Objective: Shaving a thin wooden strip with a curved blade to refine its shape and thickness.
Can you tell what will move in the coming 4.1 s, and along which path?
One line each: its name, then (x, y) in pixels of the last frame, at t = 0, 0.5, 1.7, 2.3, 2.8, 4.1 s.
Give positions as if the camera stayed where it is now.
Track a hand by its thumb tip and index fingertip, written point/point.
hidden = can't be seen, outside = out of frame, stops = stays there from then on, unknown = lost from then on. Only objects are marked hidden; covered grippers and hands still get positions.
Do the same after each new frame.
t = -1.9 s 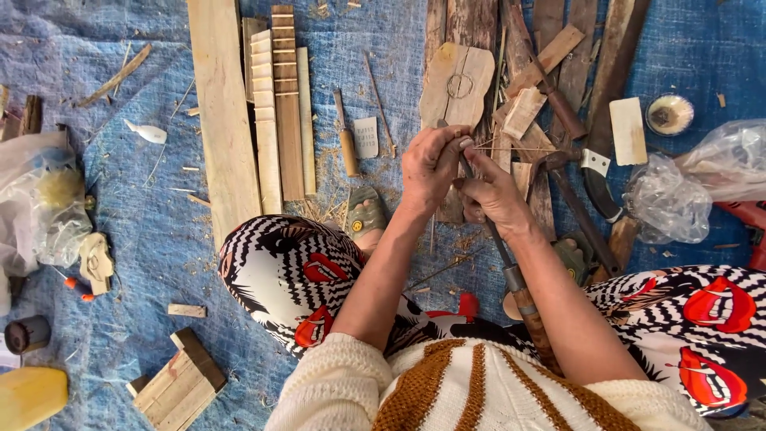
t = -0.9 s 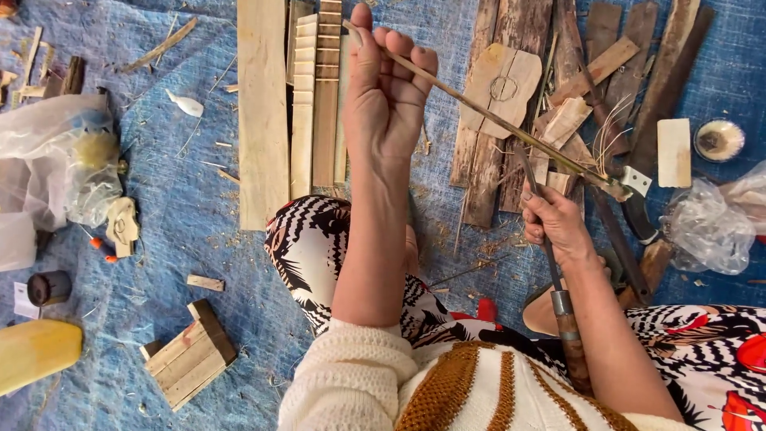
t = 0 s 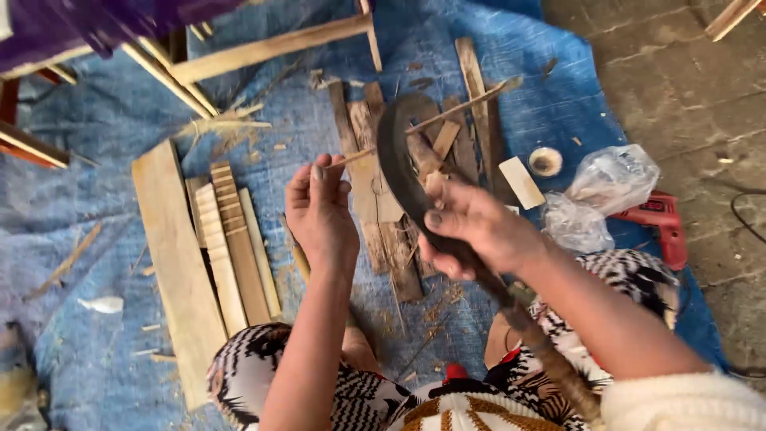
curved sickle with wooden handle: (485, 278) (507, 264) (566, 284) (573, 279) (558, 290) (579, 286)
long thin wooden strip: (425, 123) (455, 152) (517, 143) (525, 159) (522, 143) (522, 176)
left hand: (314, 168)/(311, 168) (375, 190)/(372, 194) (439, 211)/(455, 222) (441, 218)/(465, 228) (455, 227)/(472, 222) (439, 250)/(449, 234)
right hand: (433, 217)/(421, 205) (443, 212)/(431, 170) (504, 233)/(475, 176) (519, 226)/(491, 180) (495, 244)/(473, 186) (518, 230)/(498, 197)

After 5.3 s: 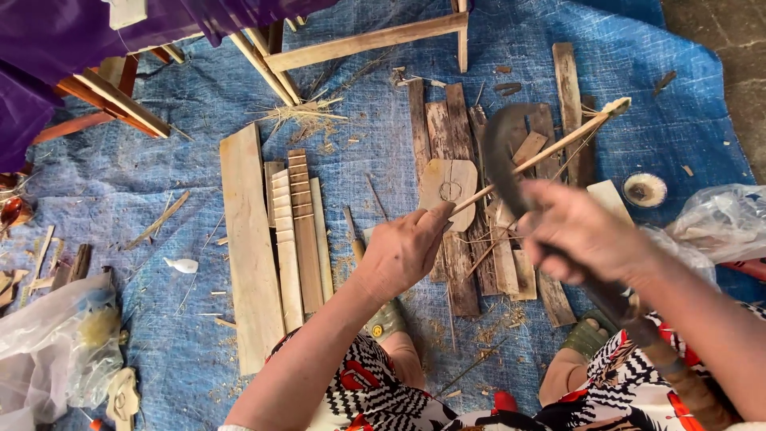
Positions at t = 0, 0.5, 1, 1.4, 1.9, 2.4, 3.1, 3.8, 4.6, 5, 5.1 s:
curved sickle with wooden handle: (598, 289) (638, 245) (640, 244) (595, 285) (598, 266) (592, 280) (663, 236) (595, 287) (574, 293) (601, 277) (590, 292)
long thin wooden strip: (535, 158) (526, 170) (507, 172) (525, 156) (505, 165) (518, 167) (509, 191) (506, 178) (508, 184) (483, 176) (484, 180)
left hand: (443, 221)/(450, 205) (432, 232)/(435, 213) (427, 229)/(428, 227) (446, 236)/(463, 232) (430, 238)/(445, 235) (434, 241)/(446, 240) (429, 254)/(434, 259) (418, 247)/(429, 248) (421, 242)/(420, 242) (408, 231)/(408, 225) (409, 231)/(411, 221)
right hand: (527, 214)/(511, 200) (584, 170)/(575, 162) (591, 160)/(571, 144) (520, 208)/(504, 187) (532, 198)/(509, 161) (525, 212)/(506, 190) (597, 151)/(589, 145) (532, 214)/(524, 208) (506, 224)/(504, 221) (544, 201)/(525, 192) (528, 224)/(514, 170)

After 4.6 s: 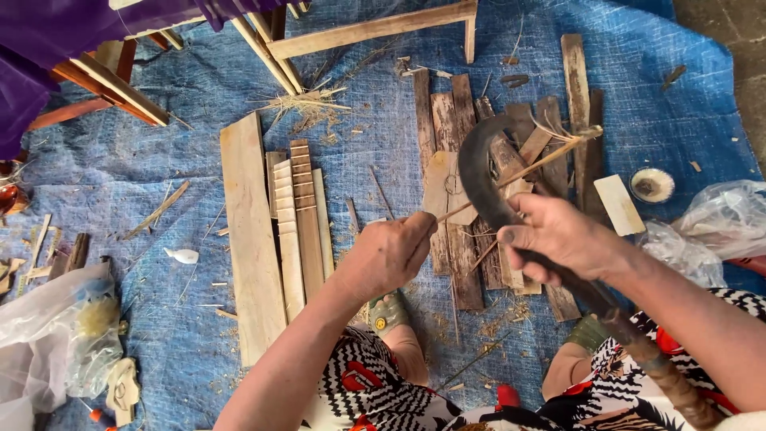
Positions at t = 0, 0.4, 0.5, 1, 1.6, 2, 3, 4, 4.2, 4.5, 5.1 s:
curved sickle with wooden handle: (579, 287) (608, 272) (598, 287) (593, 279) (614, 272) (660, 243) (592, 302) (582, 331) (579, 332) (576, 334) (567, 335)
long thin wooden strip: (517, 176) (492, 167) (493, 171) (495, 180) (493, 186) (508, 206) (495, 197) (511, 199) stops
left hand: (426, 234)/(425, 234) (413, 222)/(413, 216) (414, 222)/(416, 212) (409, 227)/(414, 207) (416, 231)/(422, 222) (438, 248)/(444, 256) (496, 207)/(490, 188) (504, 210)/(503, 205) stops
right hand: (512, 217)/(510, 215) (553, 195)/(533, 185) (538, 217)/(523, 162) (538, 220)/(585, 131) (548, 206)/(565, 137) (585, 172)/(609, 113) (539, 220)/(507, 204) (568, 256)/(513, 194) (563, 258)/(513, 194) (561, 257)/(515, 199) (547, 255)/(507, 199)

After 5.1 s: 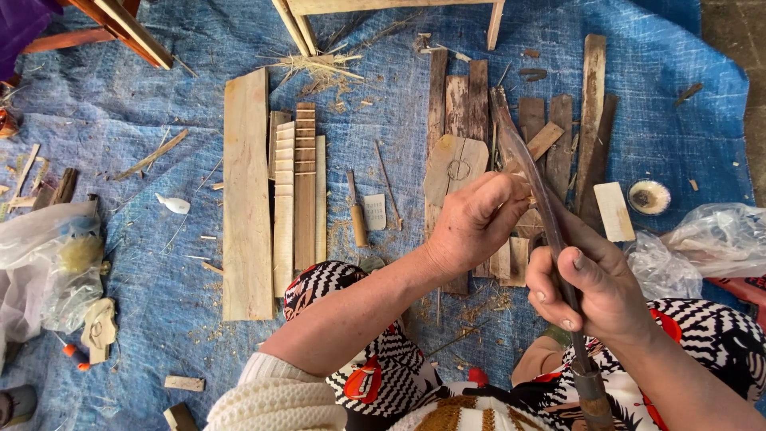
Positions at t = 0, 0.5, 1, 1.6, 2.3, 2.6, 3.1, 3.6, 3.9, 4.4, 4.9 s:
curved sickle with wooden handle: (577, 335) (513, 281) (502, 271) (486, 253) (483, 259) (486, 253) (484, 277) (492, 288) stops
long thin wooden strip: (529, 198) (480, 214) (457, 218) (453, 222) (449, 220) (429, 215) (446, 216) (443, 210) (443, 209) (433, 210) (433, 187)
left hand: (522, 204)/(521, 204) (477, 214)/(478, 215) (460, 223)/(461, 220) (454, 220)/(454, 218) (450, 223)/(449, 220) (429, 221)/(430, 214) (447, 212)/(442, 204) (445, 207)/(443, 202) (443, 207)/(441, 204) (435, 206)/(430, 206) (431, 185)/(432, 187)
right hand: (568, 253)/(531, 193) (499, 226)/(482, 204) (477, 222)/(465, 212) (470, 210)/(461, 215) (465, 218)/(457, 222) (464, 213)/(454, 213) (455, 227)/(450, 226) (456, 251)/(453, 255) (461, 251)/(455, 258) stops

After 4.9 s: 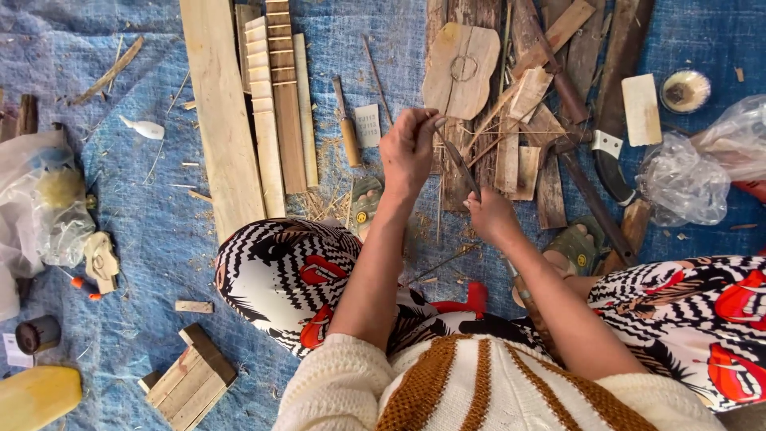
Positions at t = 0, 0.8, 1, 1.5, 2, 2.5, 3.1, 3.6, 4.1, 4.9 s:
curved sickle with wooden handle: (504, 254) (490, 269) (488, 277) (490, 271) (485, 272) (487, 287) (452, 276) stops
long thin wooden strip: (439, 123) hidden hidden hidden hidden hidden (309, 125) (278, 105) (307, 122) (378, 114)
thin brown wood splinters: (492, 146) (492, 146) (492, 146) (492, 146) (492, 146) (492, 146) (492, 146) (492, 146) (392, 169) (452, 238)
left hand: (438, 120)/(438, 123) (404, 102)/(425, 100) (393, 99)/(413, 98) (394, 99)/(412, 101) (392, 105)/(411, 107) (348, 113)/(379, 112) (430, 93)/(429, 92) (397, 54)/(396, 48) (430, 45)/(438, 30) outside/(403, 32)
right hand: (471, 197)/(467, 201) (442, 215)/(440, 218) (437, 219)/(437, 222) (439, 220)/(442, 216) (437, 225)/(434, 228) (448, 239)/(450, 244) (445, 211)/(450, 198) (492, 159)/(485, 133) (451, 187)/(447, 188) (425, 253)/(435, 232)

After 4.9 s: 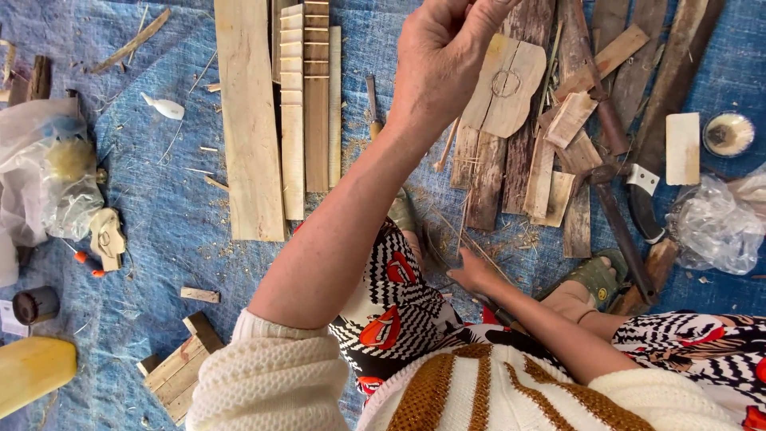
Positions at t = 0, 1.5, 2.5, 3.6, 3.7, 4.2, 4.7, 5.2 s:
curved sickle with wooden handle: (485, 299) outside (762, 332) (747, 317) (738, 308) (762, 303) outside outside
long thin wooden strip: (455, 126) (634, 149) outside outside outside outside outside outside
thin brown wood splinters: (487, 259) (563, 333) stops
left hand: (499, 4)/(491, 46) (639, 136)/(661, 132) (601, 129)/(613, 145) (557, 109)/(576, 119) (553, 109)/(571, 120) (581, 125)/(605, 122) (545, 133)/(564, 131) (558, 122)/(579, 116)
right hand: (450, 270)/(460, 250) outside (644, 212)/(660, 91) (644, 176)/(640, 83) (621, 185)/(622, 94) (670, 170)/(658, 110) (691, 174)/(649, 97) outside

